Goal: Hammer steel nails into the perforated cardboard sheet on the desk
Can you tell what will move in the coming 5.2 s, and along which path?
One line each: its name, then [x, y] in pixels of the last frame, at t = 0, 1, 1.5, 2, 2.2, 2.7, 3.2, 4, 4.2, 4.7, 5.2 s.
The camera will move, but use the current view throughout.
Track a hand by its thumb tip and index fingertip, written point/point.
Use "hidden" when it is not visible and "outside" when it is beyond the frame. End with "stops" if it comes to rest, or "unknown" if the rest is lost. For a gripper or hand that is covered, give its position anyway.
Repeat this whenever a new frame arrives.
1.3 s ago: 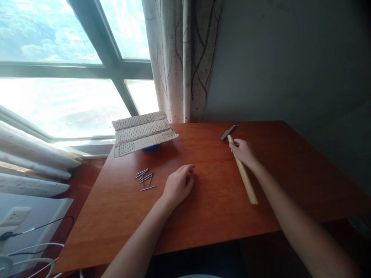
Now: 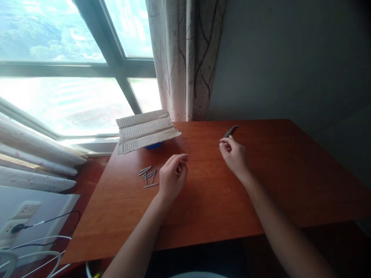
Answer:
perforated cardboard sheet with blue base: [147, 130] [158, 133] [188, 154] [190, 148] [189, 146] [189, 147] [188, 149] [190, 147] [190, 149] [191, 148] [194, 151]
left hand: [183, 163]/[189, 159] [142, 140]/[142, 131] [169, 159]/[170, 146] [166, 150]/[167, 138] [165, 150]/[166, 138] [165, 152]/[167, 141] [168, 157]/[171, 151] [164, 156]/[167, 155] [167, 157]/[169, 155] [169, 159]/[170, 155] [172, 161]/[172, 158]
right hand: [221, 145]/[220, 143] [207, 153]/[205, 153] [221, 146]/[217, 144] [218, 148]/[218, 142] [218, 148]/[218, 143] [215, 151]/[216, 146] [210, 155]/[205, 151] [196, 164]/[191, 161] [198, 168]/[190, 163] [201, 169]/[191, 165] [203, 172]/[194, 167]

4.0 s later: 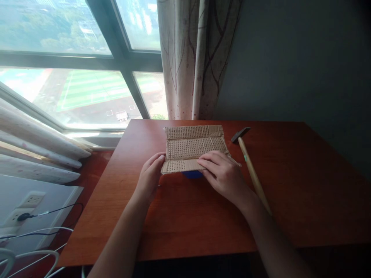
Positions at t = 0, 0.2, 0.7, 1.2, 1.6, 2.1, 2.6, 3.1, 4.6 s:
perforated cardboard sheet with blue base: [196, 148] [196, 150] [198, 150] [200, 153] stops
left hand: [168, 157]/[171, 156] [172, 159]/[173, 155] [173, 161]/[174, 156] [176, 163]/[177, 159] [177, 163]/[179, 159] [178, 169]/[183, 166] [189, 173]/[196, 161] [190, 177]/[199, 171] [148, 180]/[145, 184]
right hand: [203, 168]/[197, 165] [204, 172]/[196, 166] [207, 174]/[197, 168] [210, 176]/[200, 171] [206, 181]/[200, 170] [209, 165]/[202, 160] [203, 165]/[198, 156] [203, 165]/[198, 156] [244, 148]/[236, 147]

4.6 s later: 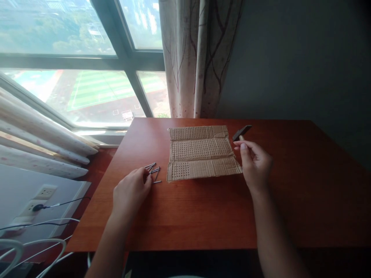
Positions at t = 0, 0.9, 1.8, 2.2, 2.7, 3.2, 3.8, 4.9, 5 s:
left hand: [149, 176]/[147, 179] [155, 172]/[153, 176] [155, 181]/[154, 179] [154, 175]/[153, 173] [154, 173]/[153, 169] [155, 172]/[152, 165] [154, 170]/[154, 168] [154, 165]/[154, 160] [149, 163]/[150, 159]

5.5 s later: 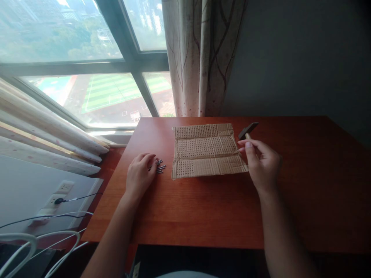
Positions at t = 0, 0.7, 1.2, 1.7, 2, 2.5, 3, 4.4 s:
bunch of steel nails: [161, 166] [158, 167] [159, 166] [160, 164] [160, 162] hidden hidden [152, 164]
left hand: [157, 160]/[156, 157] [158, 171]/[158, 163] [157, 170]/[158, 162] [164, 165]/[162, 156] [165, 157]/[162, 149] [164, 155]/[163, 149] [162, 155]/[161, 149] [156, 171]/[156, 172]

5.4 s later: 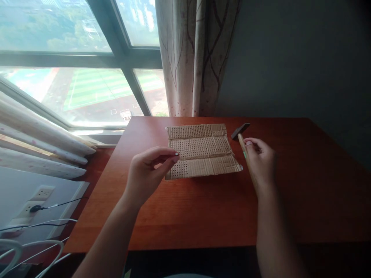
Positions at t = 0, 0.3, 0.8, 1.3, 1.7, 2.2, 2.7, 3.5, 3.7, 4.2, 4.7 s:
wooden-handled hammer: [247, 157] [247, 157] [247, 157] [247, 157] [247, 157] [247, 157] [250, 160] [223, 153] [219, 155] [217, 158] [219, 159]
single steel nail: [176, 156] [186, 154] [187, 155] [187, 156] [188, 157] [188, 157] [189, 158] stops
left hand: [177, 159]/[175, 156] [186, 155]/[185, 153] [187, 157]/[187, 156] [187, 158]/[187, 157] [187, 159]/[187, 158] stops
right hand: [247, 142]/[244, 141] [245, 143]/[241, 140] [222, 155]/[218, 151] [220, 157]/[217, 152] [221, 156]/[217, 151] [244, 145]/[247, 142] [242, 148]/[241, 151] [228, 159]/[227, 163] [223, 160]/[221, 161] [221, 162]/[219, 162] [221, 162]/[219, 163]

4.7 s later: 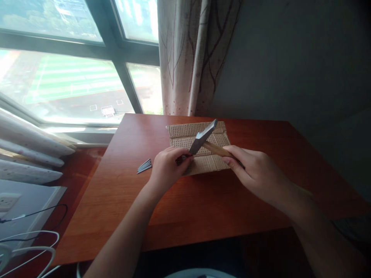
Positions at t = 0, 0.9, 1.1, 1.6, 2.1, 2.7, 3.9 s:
wooden-handled hammer: [228, 154] [230, 152] [230, 153] [224, 157] [224, 159] [233, 151] [292, 138]
left hand: [189, 158]/[191, 158] [191, 161]/[191, 155] [192, 162]/[192, 155] [191, 161]/[192, 158] [191, 162]/[193, 157] [194, 166]/[193, 153] [166, 139]/[165, 134]
right hand: [225, 159]/[222, 160] [228, 156]/[223, 156] [227, 157]/[223, 156] [224, 162]/[217, 156] [223, 164]/[217, 159] [233, 158]/[228, 154] [279, 130]/[273, 147]

